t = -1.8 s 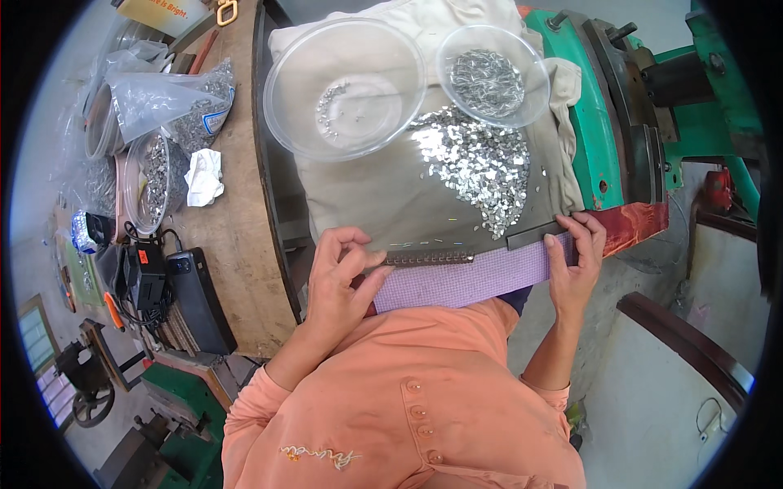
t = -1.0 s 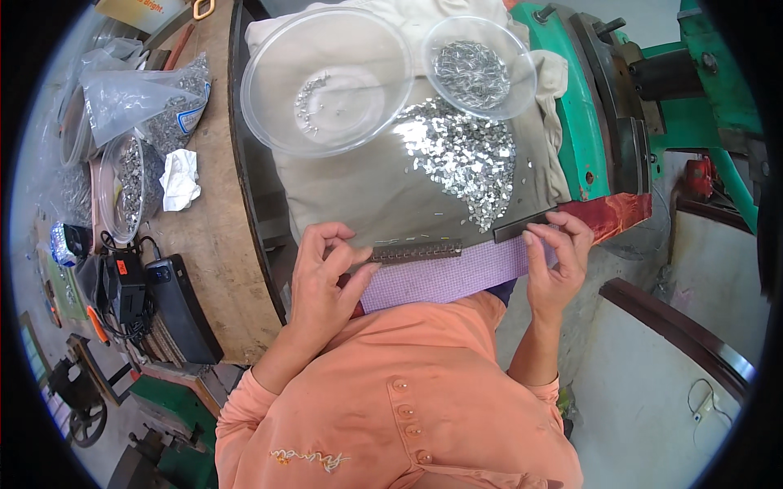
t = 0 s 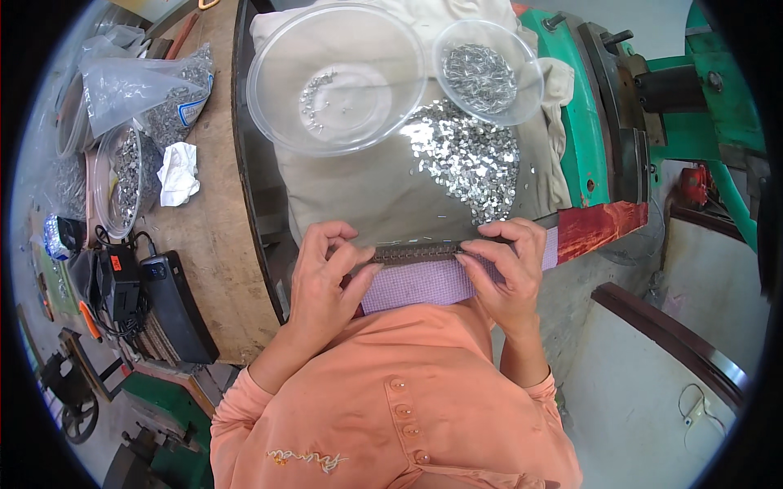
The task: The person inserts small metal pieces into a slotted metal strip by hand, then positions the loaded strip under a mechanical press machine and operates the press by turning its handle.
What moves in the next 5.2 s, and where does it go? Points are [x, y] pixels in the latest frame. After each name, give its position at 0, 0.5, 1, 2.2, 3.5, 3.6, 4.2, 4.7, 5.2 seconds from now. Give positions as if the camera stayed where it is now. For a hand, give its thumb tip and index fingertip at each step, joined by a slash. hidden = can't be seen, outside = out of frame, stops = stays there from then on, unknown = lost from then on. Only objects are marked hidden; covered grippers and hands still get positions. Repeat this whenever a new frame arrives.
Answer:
right hand: [462, 258]/[468, 247] [456, 258]/[462, 248] [446, 255]/[448, 248] [450, 207]/[447, 198] [460, 248]/[461, 238] [459, 254]/[459, 245] [448, 257]/[449, 250] [451, 260]/[453, 253] [452, 265]/[455, 257]

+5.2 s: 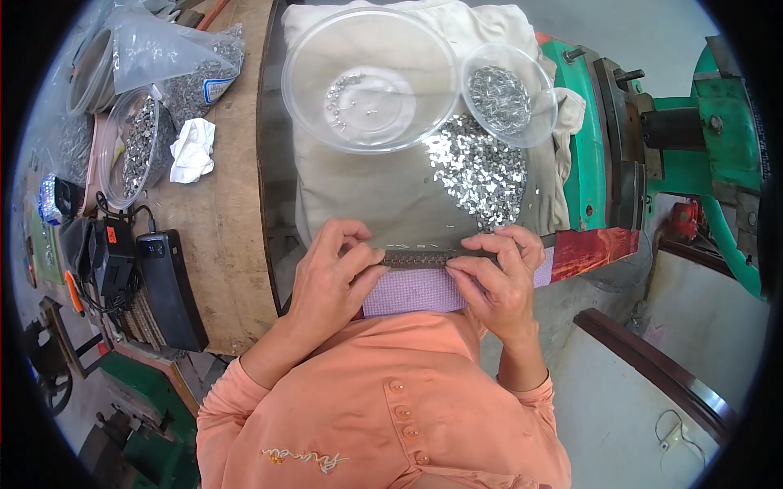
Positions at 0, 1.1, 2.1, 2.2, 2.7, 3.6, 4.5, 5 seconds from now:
right hand: [452, 275]/[457, 267] [423, 268]/[426, 261] [446, 219]/[443, 211] [445, 219]/[443, 211] [446, 225]/[448, 215] [436, 264]/[436, 258] [431, 267]/[436, 263] [430, 268]/[430, 263]

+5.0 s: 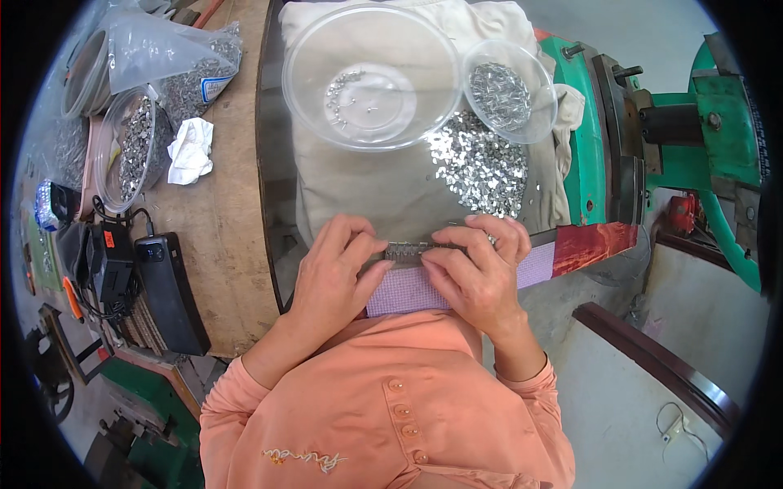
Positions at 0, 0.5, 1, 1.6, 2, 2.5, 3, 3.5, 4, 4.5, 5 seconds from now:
right hand: [432, 265]/[433, 260] [443, 268]/[451, 261] [477, 256]/[487, 251] [471, 259]/[480, 255] [456, 265]/[465, 261] [447, 265]/[453, 259] [457, 258]/[462, 253] [456, 259]/[460, 252] [472, 254]/[477, 249] [499, 252]/[505, 247] [494, 251]/[501, 246]

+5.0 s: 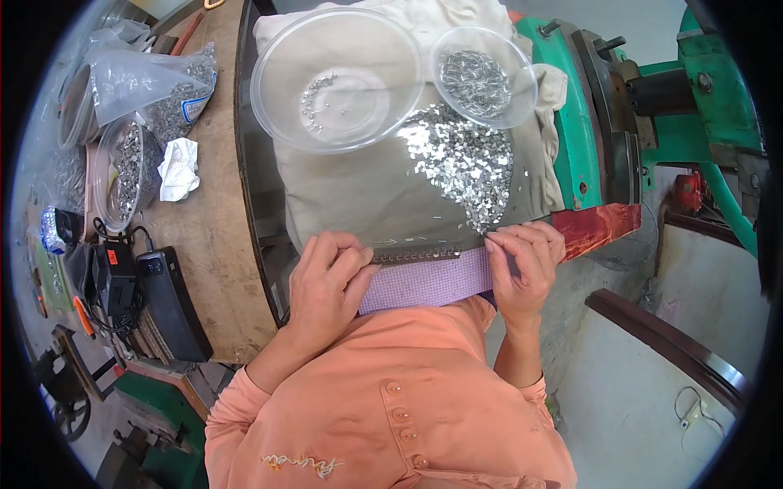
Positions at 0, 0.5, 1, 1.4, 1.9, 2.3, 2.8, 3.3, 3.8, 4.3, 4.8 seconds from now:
flat dark metal bar: [521, 226] [521, 226] [518, 230] [515, 242] [495, 251] [422, 247] [405, 251] [408, 253] [404, 262] [411, 260] [414, 258]
left hand: [371, 269]/[366, 257] [372, 268]/[366, 255] [369, 271]/[361, 254] [368, 264]/[361, 248] [357, 267]/[347, 253] [358, 257]/[349, 254] [368, 256]/[352, 254] [368, 259]/[354, 253] [356, 274]/[365, 249] [370, 278]/[374, 257] [374, 276]/[376, 255]
right hand: [487, 243]/[493, 237] [534, 240]/[548, 223] [523, 244]/[544, 218] [525, 257]/[535, 240] [504, 266]/[513, 250] [441, 260]/[445, 240] [431, 265]/[431, 243] [448, 259]/[459, 235] [441, 280]/[451, 263] [451, 271]/[459, 251] [453, 271]/[460, 252]

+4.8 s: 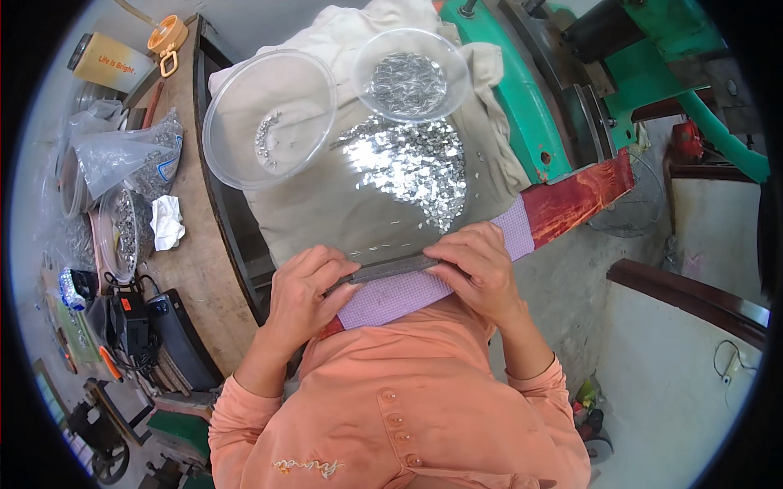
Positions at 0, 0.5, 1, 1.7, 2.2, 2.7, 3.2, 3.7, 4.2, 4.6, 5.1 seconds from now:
slotted metal strip: [390, 269] [395, 266] [389, 265] [408, 262] [588, 149] [594, 145] [588, 147] [579, 129] [583, 140] [578, 135] [578, 135]
flat dark metal bar: [394, 267] [400, 261] [393, 261] [411, 259] [587, 160] [594, 153] [586, 155] [580, 139] [583, 147] [580, 140] [580, 140]
left hand: [354, 289]/[351, 269] [361, 285]/[355, 267] [356, 283]/[350, 266] [360, 269]/[359, 249] [559, 115]/[571, 108] [574, 109]/[578, 106] [556, 153]/[573, 143] [548, 160]/[586, 138] [547, 170]/[585, 131] [546, 176]/[553, 83] [558, 189]/[549, 80]
right hand: [430, 272]/[431, 252] [434, 267]/[433, 246] [431, 264]/[431, 247] [444, 274]/[450, 252] [589, 194]/[606, 188] [592, 183]/[605, 179] [581, 180]/[595, 166] [587, 117]/[579, 116] [589, 115]/[577, 113] [736, 196]/[741, 201] unknown

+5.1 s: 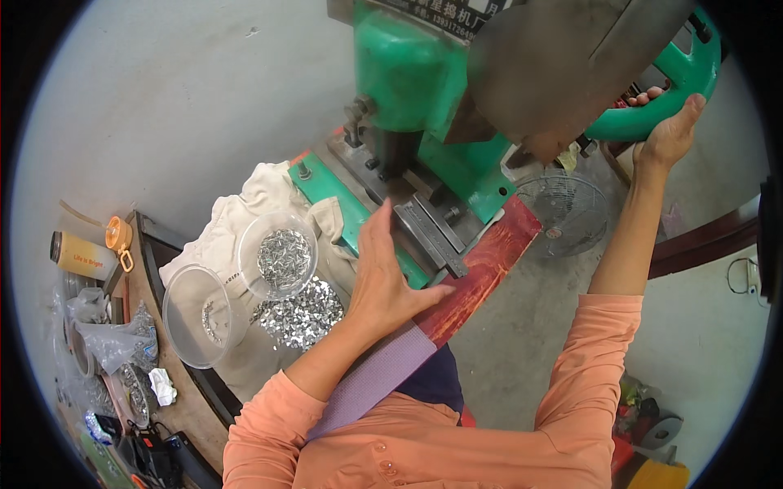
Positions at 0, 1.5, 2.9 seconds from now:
slotted metal strip: [431, 240] [408, 200] [397, 209]
flat dark metal bar: [436, 242] [414, 202] [403, 211]
green press handwheel: [685, 95] [698, 121] hidden
steel sliding die block: [432, 233] [418, 193] [405, 202]
left hand: [440, 290]/[388, 202] [416, 223]/[372, 168] [407, 211]/[359, 162]

